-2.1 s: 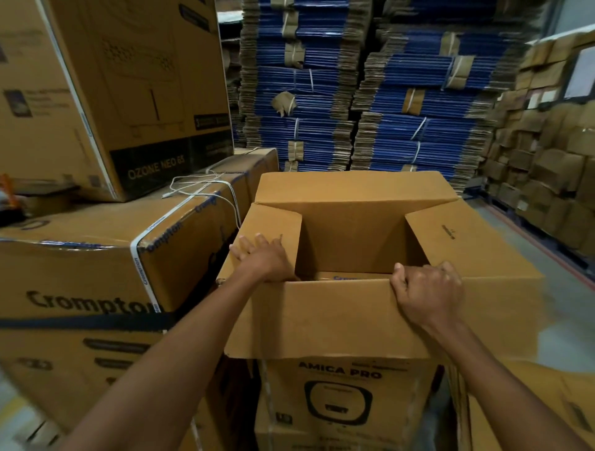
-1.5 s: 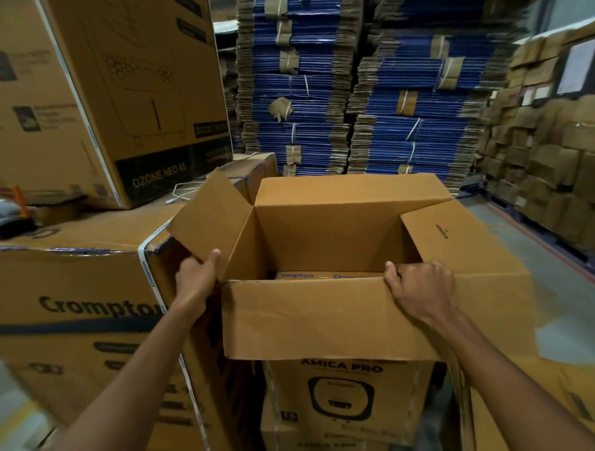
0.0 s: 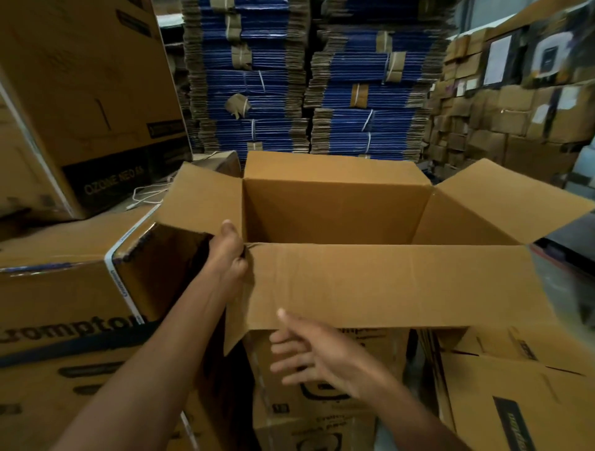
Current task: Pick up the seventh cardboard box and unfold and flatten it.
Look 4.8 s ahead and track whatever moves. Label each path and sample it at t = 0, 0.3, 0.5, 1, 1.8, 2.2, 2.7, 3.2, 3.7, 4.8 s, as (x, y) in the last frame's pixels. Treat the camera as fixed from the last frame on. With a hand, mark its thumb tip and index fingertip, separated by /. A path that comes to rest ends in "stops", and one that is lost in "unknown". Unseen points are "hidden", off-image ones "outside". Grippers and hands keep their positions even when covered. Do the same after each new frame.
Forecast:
worn brown Crompton cardboard box: (363, 246) (370, 239) (365, 246) (325, 250) (331, 223) (340, 239) (421, 271) outside outside hidden
left hand: (226, 220)/(238, 231) (259, 209)/(273, 214) (257, 220)/(270, 233) (285, 244)/(278, 224) (273, 167)/(286, 183) (273, 233)/(281, 229) (360, 261)/(362, 254) (523, 320)/(509, 312) (553, 436)/(557, 442) outside
right hand: (274, 311)/(273, 336) (328, 294)/(338, 295) (380, 261)/(370, 256) (354, 182)/(333, 199) (257, 307)/(250, 310) (410, 263)/(401, 261) (524, 279)/(513, 278) outside outside outside

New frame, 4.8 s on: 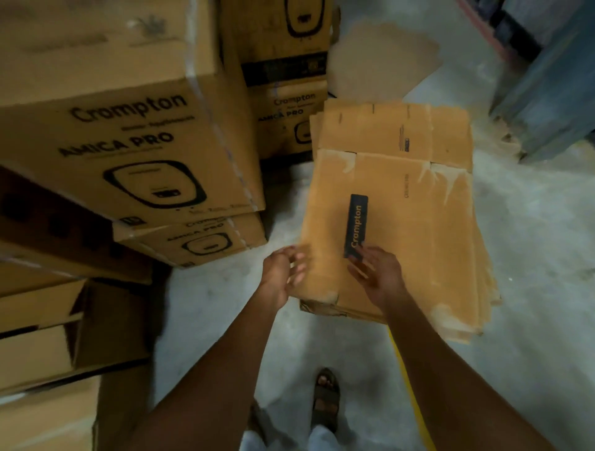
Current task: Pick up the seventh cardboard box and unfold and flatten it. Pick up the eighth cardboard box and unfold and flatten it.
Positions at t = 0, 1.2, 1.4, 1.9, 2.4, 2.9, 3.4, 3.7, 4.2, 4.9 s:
Crompton ceiling fan cardboard box: (60, 335) outside outside outside outside hidden hidden hidden hidden outside
left hand: (292, 251)/(299, 248) (44, 367)/(48, 374) (59, 360)/(62, 372) outside outside unknown
right hand: (361, 251)/(359, 247) (52, 299)/(69, 287) (62, 292)/(80, 281) outside outside unknown

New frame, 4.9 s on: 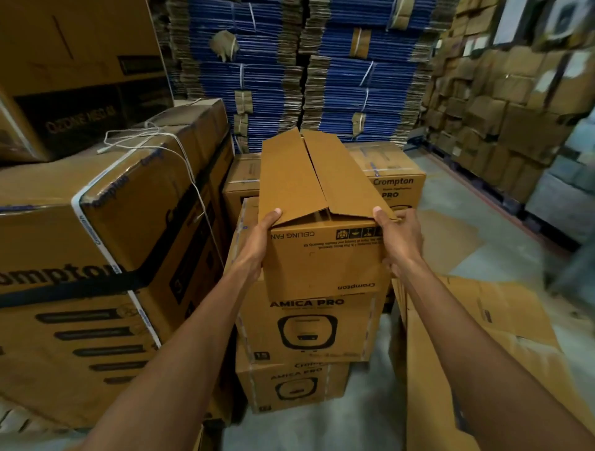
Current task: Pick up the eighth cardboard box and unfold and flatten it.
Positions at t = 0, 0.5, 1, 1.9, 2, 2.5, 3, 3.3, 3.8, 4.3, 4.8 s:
Crompton ceiling fan cardboard box: (321, 209) (329, 200) (322, 194) (303, 185) (305, 192) (316, 198) (319, 203) (317, 202) (326, 205) (326, 206) (326, 198)
left hand: (280, 209)/(286, 216) (337, 201)/(317, 166) (343, 221)/(330, 178) (320, 218)/(286, 222) (325, 237)/(307, 243) (323, 263)/(329, 264) (308, 193)/(315, 188) (319, 197)/(317, 194) (357, 211)/(348, 205) (347, 200)/(335, 172) (351, 202)/(349, 171)
right hand: (379, 206)/(390, 216) (345, 284)/(346, 286) (331, 257)/(349, 275) (299, 173)/(294, 133) (291, 199)/(283, 164) (311, 214)/(314, 205) (316, 201)/(333, 187) (315, 200)/(330, 192) (334, 184)/(345, 186) (350, 152)/(353, 160) (369, 144)/(359, 149)

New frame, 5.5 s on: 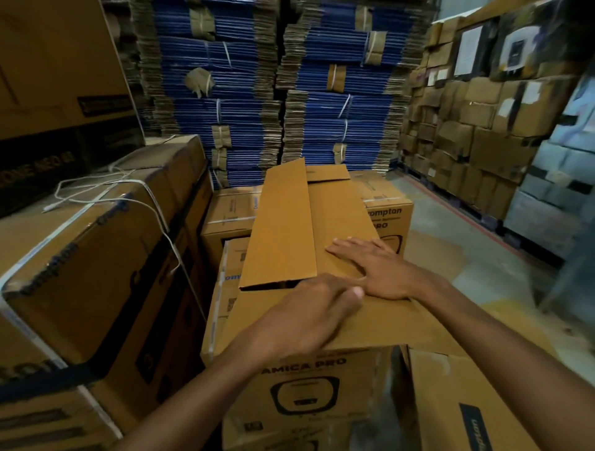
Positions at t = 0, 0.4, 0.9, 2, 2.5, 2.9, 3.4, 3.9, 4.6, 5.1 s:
Crompton ceiling fan cardboard box: (311, 260) (317, 258) (311, 257) (319, 255) (319, 234) (328, 234) (338, 236) (330, 235) (327, 230) (317, 221)
left hand: (362, 291)/(365, 286) (325, 267)/(321, 261) (224, 205)/(226, 185) (296, 227)/(289, 185) (251, 238)/(242, 200) (305, 243)/(299, 227) (255, 261)/(248, 255) (172, 231)/(186, 201) (167, 238)/(180, 198) (173, 228)/(184, 204)
right hand: (333, 279)/(326, 246) (335, 277)/(329, 247) (336, 278)/(329, 247) (301, 231)/(312, 229) (376, 228)/(363, 197) (301, 231)/(301, 208) (310, 279)/(317, 265) (290, 271)/(300, 250) (329, 178)/(327, 167) (320, 162)/(313, 135)

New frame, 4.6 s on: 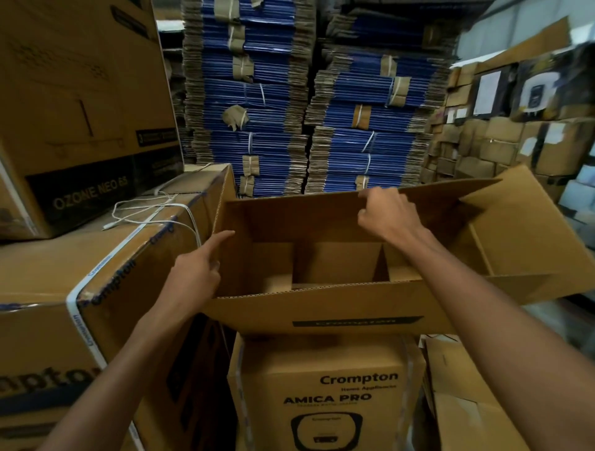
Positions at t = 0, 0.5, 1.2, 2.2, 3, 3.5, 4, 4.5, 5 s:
Crompton ceiling fan cardboard box: (363, 260) (353, 251) (347, 255) (342, 220) (343, 283) (346, 276) (348, 268) (350, 266) (335, 247)
left hand: (216, 259)/(230, 224) (223, 251)/(234, 230) (207, 266)/(220, 255) (258, 276)/(229, 268) (247, 309)/(233, 303) unknown
right hand: (364, 212)/(363, 202) (357, 197)/(350, 173) (485, 280)/(518, 255) (453, 268)/(464, 254) (449, 295)/(457, 292) unknown

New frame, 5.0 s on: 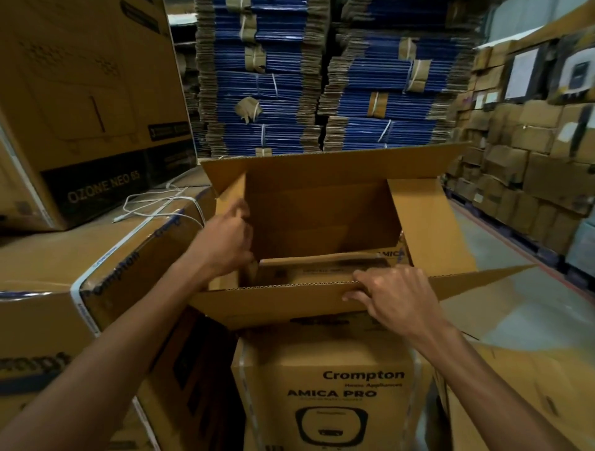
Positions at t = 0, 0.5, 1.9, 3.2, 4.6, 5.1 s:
Crompton ceiling fan cardboard box: (335, 242) (335, 240) (328, 243) (313, 205) (341, 329) (510, 385)
left hand: (252, 255)/(249, 250) (222, 260)/(230, 209) (275, 263)/(292, 225) (294, 196)/(300, 188) (299, 395)/(284, 377) outside/(423, 418)
right hand: (346, 303)/(360, 286) (370, 263)/(380, 260) (365, 213)/(373, 222) (325, 240)/(316, 258) (409, 402)/(415, 394) outside

